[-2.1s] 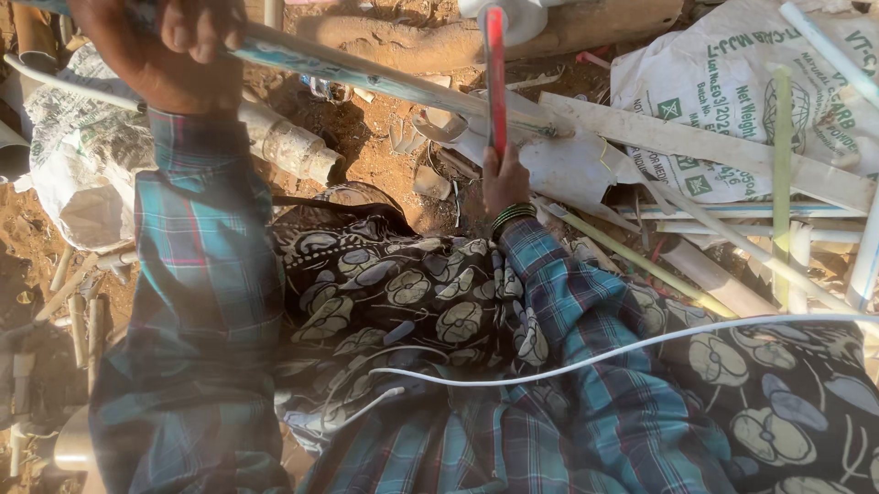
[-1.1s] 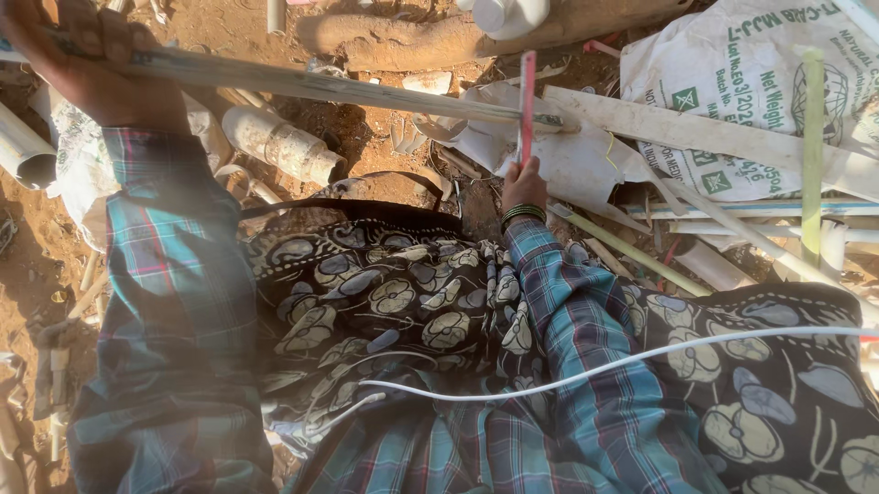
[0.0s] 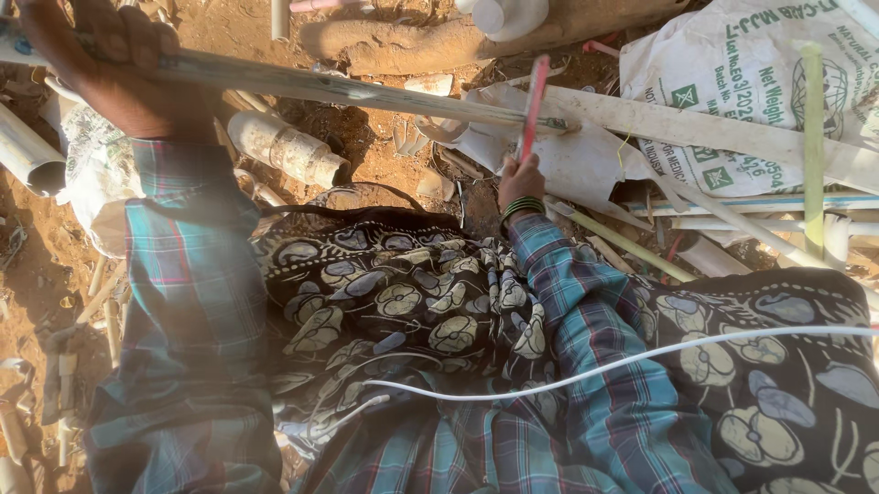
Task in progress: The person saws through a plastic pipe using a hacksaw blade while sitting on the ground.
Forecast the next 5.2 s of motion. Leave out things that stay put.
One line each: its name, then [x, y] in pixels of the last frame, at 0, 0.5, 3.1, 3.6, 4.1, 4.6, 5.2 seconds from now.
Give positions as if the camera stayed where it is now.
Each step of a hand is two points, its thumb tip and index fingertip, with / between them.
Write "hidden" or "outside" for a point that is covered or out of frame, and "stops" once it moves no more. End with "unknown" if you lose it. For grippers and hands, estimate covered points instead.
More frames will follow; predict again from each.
long grey plastic pipe with teal stains: [275, 80] [276, 85] hidden hidden [429, 90] [429, 81] [455, 27]
red hacksaw blade: [532, 114] [473, 81] [546, 153] [552, 149] [568, 94] [544, 131] [636, 10]
left hand: [38, 21]/outside [69, 30]/outside unknown
right hand: [508, 152]/[522, 156] [446, 146]/[457, 149] [554, 191]/[568, 182] [549, 196]/[565, 193] [554, 168]/[568, 160] [546, 188]/[563, 183] [587, 121]/[635, 86]

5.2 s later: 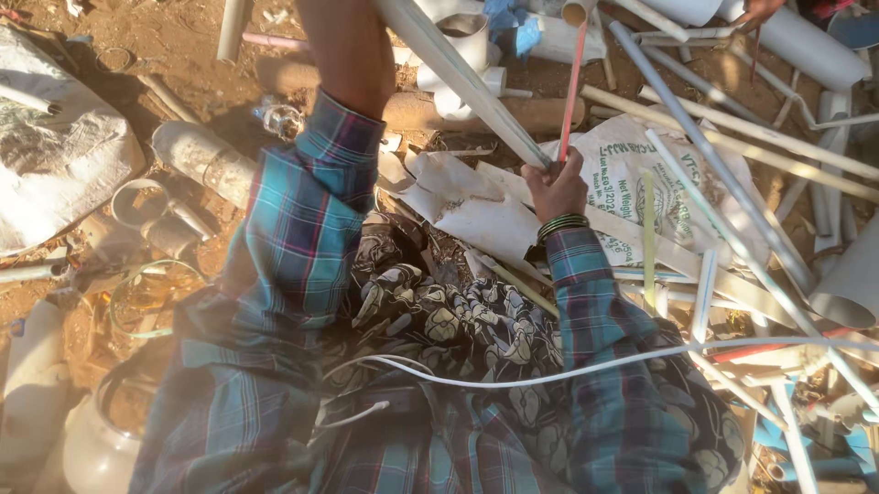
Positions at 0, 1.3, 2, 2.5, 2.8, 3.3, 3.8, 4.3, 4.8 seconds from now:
long grey plastic pipe with teal stains: [446, 66] [281, 52] [250, 75] [256, 116] [274, 128] [271, 139] [282, 126] [299, 123] [289, 127]
red hacksaw blade: [571, 93] [635, 74] [624, 70] [563, 62] [581, 77] [559, 79] [552, 93] [606, 75] [530, 94]
left hand: outside outside [139, 22]/[211, 35] [302, 73]/[354, 88] [348, 85]/[390, 98] [361, 83]/[403, 99] [343, 78]/[388, 94] [331, 87]/[384, 99] [343, 86]/[389, 100]
right hand: [527, 167]/[565, 148] [588, 145]/[585, 147] [609, 159]/[628, 141] [545, 156]/[553, 151] [555, 154]/[546, 161] [550, 165]/[533, 171] [540, 175]/[520, 190] [580, 155]/[552, 169] [542, 179]/[519, 194]

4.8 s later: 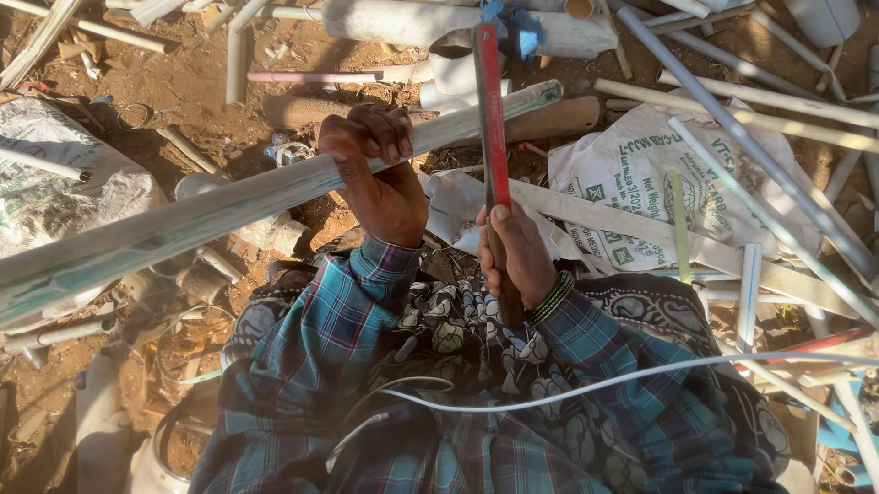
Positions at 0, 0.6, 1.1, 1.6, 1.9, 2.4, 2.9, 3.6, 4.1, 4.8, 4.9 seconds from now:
long grey plastic pipe with teal stains: [282, 187] [291, 162] [285, 162] [236, 150] [235, 138] [310, 134] [325, 146] [329, 149] [306, 151] [271, 152] [288, 149]
red hacksaw blade: [493, 126] [492, 126] [540, 100] [449, 167] [463, 182] [452, 189] [444, 192] [431, 188] [413, 181] [413, 182] [429, 186]
left hand: [325, 145]/[367, 151] [293, 129]/[347, 140] [296, 122]/[345, 139] [361, 128]/[375, 146] [401, 143]/[404, 159] [416, 148]/[416, 158] [382, 151]/[371, 123] [376, 149]/[358, 123] [378, 152]/[358, 127] [350, 143]/[338, 133] [348, 139]/[337, 127]
right hand: [515, 200]/[497, 215] [493, 219]/[479, 225] [528, 183]/[537, 174] [466, 222]/[473, 211] [461, 226]/[472, 216] [451, 242]/[461, 238] [443, 240]/[451, 237] [441, 238]/[448, 234] [431, 242]/[439, 236] [431, 237]/[438, 228] [436, 237]/[447, 224]

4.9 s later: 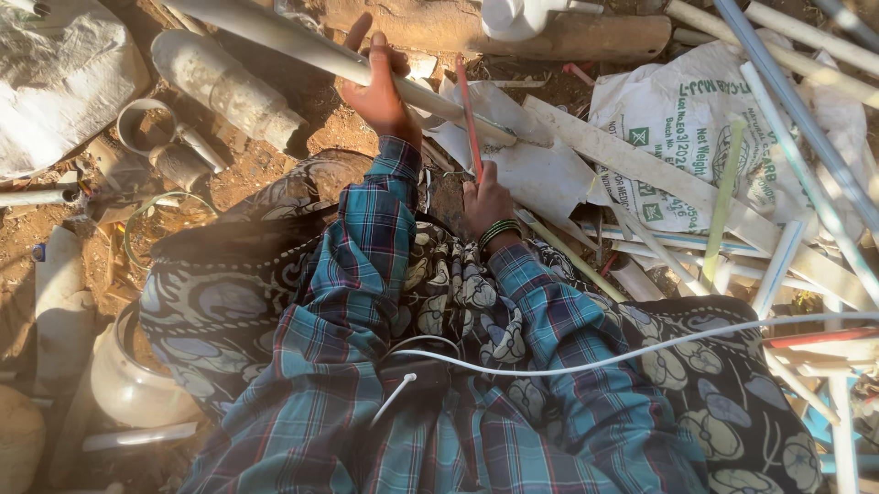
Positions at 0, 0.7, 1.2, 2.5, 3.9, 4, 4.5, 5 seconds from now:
long grey plastic pipe with teal stains: [309, 48] [310, 44] [355, 54] [399, 55] [406, 60] [400, 53] [340, 46] [345, 48]
red hacksaw blade: [470, 121] [493, 131] [457, 116] [508, 153] [481, 98] [476, 98] [503, 127] [505, 132]
left hand: [386, 47]/[374, 28] [379, 37]/[375, 21] [385, 43]/[382, 29] [438, 42]/[438, 27] [444, 42]/[445, 36] [423, 30]/[423, 33] [396, 35]/[392, 20] [399, 32]/[398, 20]
right hand: [467, 183]/[481, 170] [487, 200]/[493, 187] [461, 186]/[468, 177] [494, 174]/[483, 185] [470, 144]/[465, 161] [460, 150]/[455, 162] [484, 167]/[479, 174] [497, 159]/[491, 168]

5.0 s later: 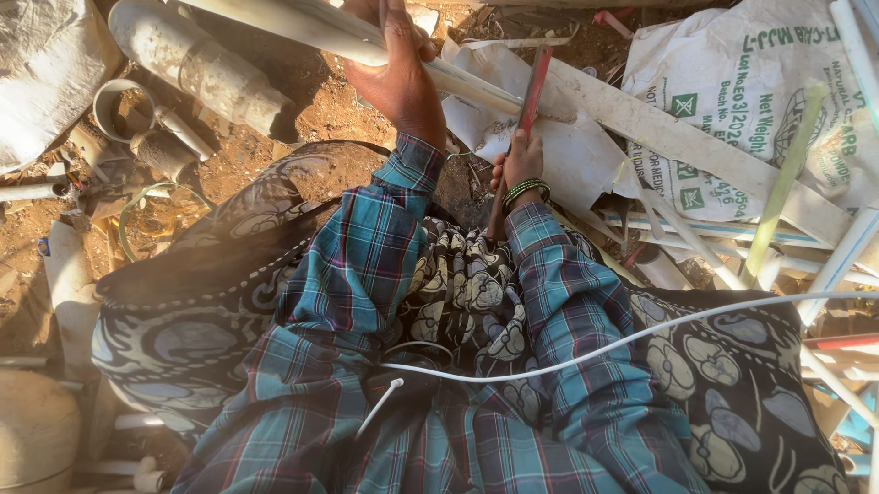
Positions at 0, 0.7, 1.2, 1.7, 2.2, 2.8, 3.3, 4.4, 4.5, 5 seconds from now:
long grey plastic pipe with teal stains: [336, 33] [364, 32] [287, 27] [291, 34] [441, 39] [294, 29] [304, 32] [311, 33] [308, 34] [375, 11]
red hacksaw blade: [530, 102] [514, 82] [524, 74] [547, 89] [509, 92] [552, 90] [554, 98] [555, 72] [555, 78] [515, 70]
left hand: [395, 10]/outside [416, 3]/outside [383, 1]/outside [393, 6]/[390, 1] [482, 19]/[471, 17] [395, 9]/[400, 14] [397, 8]/[394, 4] [400, 6]/[399, 11] [403, 5]/[402, 10] [461, 2]/outside
right hand: [521, 133]/[514, 142] [502, 116]/[493, 130] [502, 119]/[495, 127] [529, 120]/[522, 129] [497, 127]/[491, 139] [534, 125]/[527, 128] [536, 128]/[530, 135] [535, 113]/[534, 119] [535, 115]/[532, 125] [499, 117]/[490, 129]

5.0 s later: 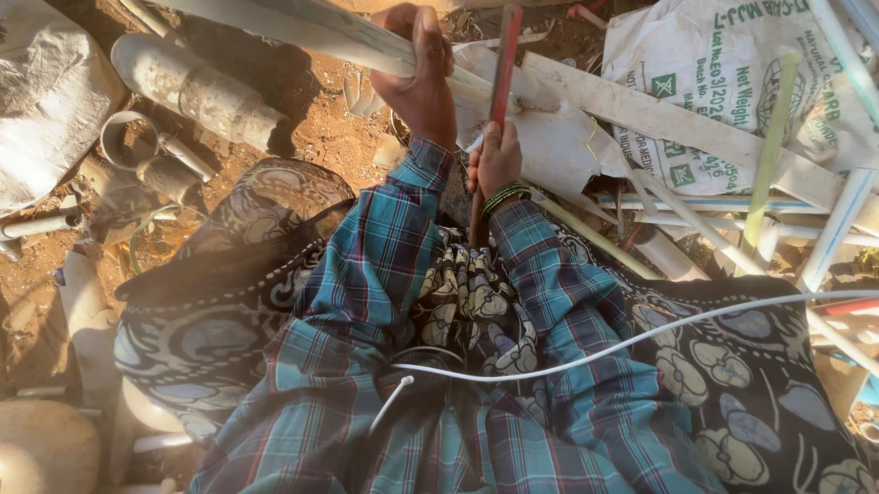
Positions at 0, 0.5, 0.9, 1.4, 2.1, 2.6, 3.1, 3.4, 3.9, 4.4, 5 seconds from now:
long grey plastic pipe with teal stains: [350, 38] [261, 57] [269, 48] [262, 62] [272, 45] [274, 47] [270, 49] [272, 41] [267, 48] [266, 45] [280, 25]
red hacksaw blade: [503, 74] [497, 69] [473, 47] [515, 75] [439, 51] [471, 58] [515, 88] [453, 57] [501, 81] [510, 88] [447, 49]
left hand: [430, 19]/[429, 16] [363, 26]/[368, 31] [331, 18]/[339, 15] [330, 27]/[336, 27] [341, 22]/[347, 17] [336, 15]/[340, 6] [331, 21]/[331, 9] [347, 14]/[346, 8] [343, 13]/[343, 14] [326, 19]/[332, 11] [360, 15]/[376, 8]
right hand: [492, 122]/[484, 135] [488, 121]/[498, 120] [473, 105]/[485, 102] [504, 117]/[518, 112] [455, 108]/[466, 104] [466, 116]/[477, 111] [498, 122]/[510, 122] [460, 116]/[479, 106] [490, 122]/[504, 122] [496, 123]/[510, 122] [453, 108]/[467, 106]

